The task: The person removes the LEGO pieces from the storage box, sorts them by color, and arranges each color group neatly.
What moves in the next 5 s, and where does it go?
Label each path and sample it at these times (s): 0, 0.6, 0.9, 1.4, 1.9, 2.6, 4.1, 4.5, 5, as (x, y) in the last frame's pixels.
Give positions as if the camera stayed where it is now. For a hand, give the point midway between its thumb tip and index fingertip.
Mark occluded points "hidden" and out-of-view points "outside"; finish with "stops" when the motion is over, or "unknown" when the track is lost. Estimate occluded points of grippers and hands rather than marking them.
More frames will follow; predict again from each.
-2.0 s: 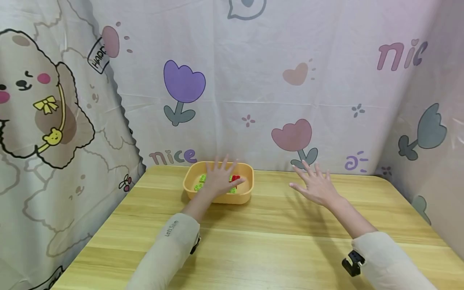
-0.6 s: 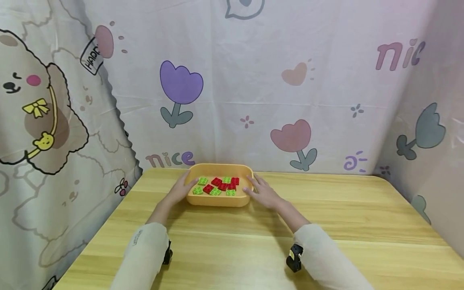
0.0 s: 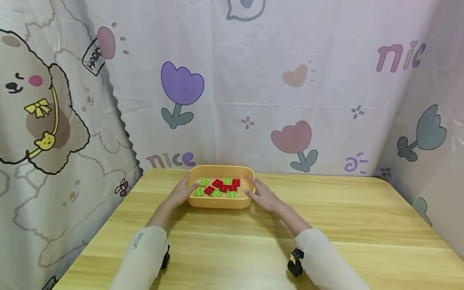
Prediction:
orange plastic storage box: (220, 188) (224, 190) (226, 192) (229, 195) (229, 195) (228, 195) (237, 201) (241, 203) (244, 205)
left hand: (187, 178) (191, 180) (193, 183) (194, 186) (194, 186) (190, 185) (199, 191) (201, 193) (205, 195)

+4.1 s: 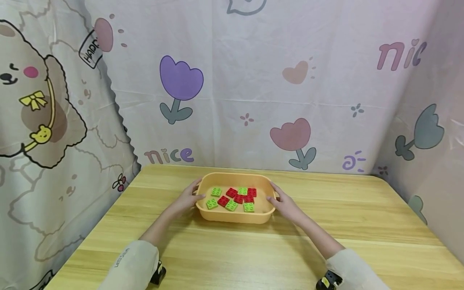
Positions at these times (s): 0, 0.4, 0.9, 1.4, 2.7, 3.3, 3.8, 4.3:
orange plastic storage box: (236, 198) (239, 200) (242, 202) (247, 203) (254, 207) stops
left hand: (197, 188) (200, 189) (203, 191) (207, 193) (213, 196) stops
right hand: (265, 191) (269, 193) (273, 195) (277, 197) (285, 200) (284, 200) (284, 200) (285, 187)

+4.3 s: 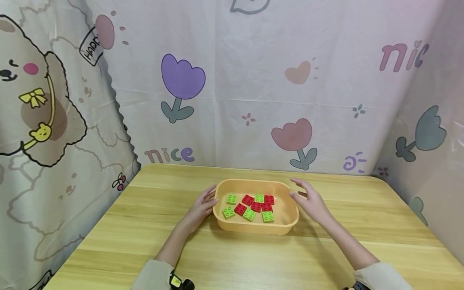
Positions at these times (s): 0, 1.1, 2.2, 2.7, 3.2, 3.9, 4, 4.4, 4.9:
lime green LEGO brick: (229, 213) (229, 213) (225, 214) (226, 208) (229, 205) (220, 223) (218, 227) (213, 236) (211, 243)
right hand: (287, 187) (223, 210) (224, 213) (225, 208) (228, 207) (219, 224) (217, 228) (211, 238) (209, 247)

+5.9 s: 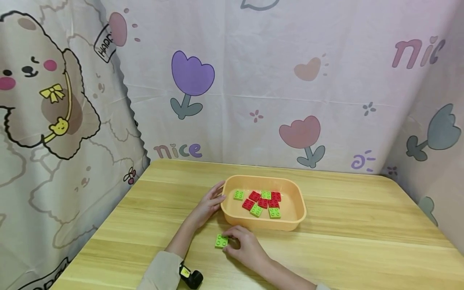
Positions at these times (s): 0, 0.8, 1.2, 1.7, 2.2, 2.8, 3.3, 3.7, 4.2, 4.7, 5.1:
right hand: (217, 246) (217, 246) (217, 245) (218, 242) (222, 230) (232, 193) (234, 193) stops

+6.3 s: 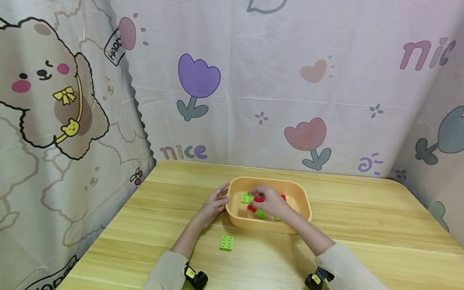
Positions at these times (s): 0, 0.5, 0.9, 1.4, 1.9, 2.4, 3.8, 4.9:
lime green LEGO brick: (247, 197) (249, 206) (250, 213) (249, 225) (247, 237) (246, 243) stops
right hand: (245, 201) (247, 209) (248, 216) (247, 228) (246, 241) (244, 248) stops

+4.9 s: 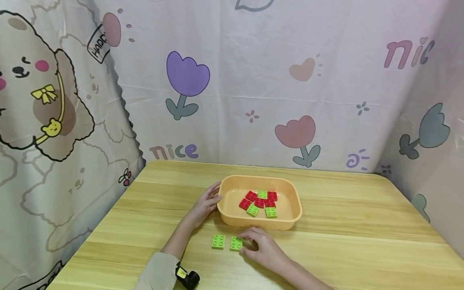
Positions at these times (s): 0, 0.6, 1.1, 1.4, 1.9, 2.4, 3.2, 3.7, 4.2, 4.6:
right hand: (233, 248) (233, 247) (234, 243) (234, 237) (245, 206) (249, 210) (249, 212) (248, 213) (249, 209) (251, 206)

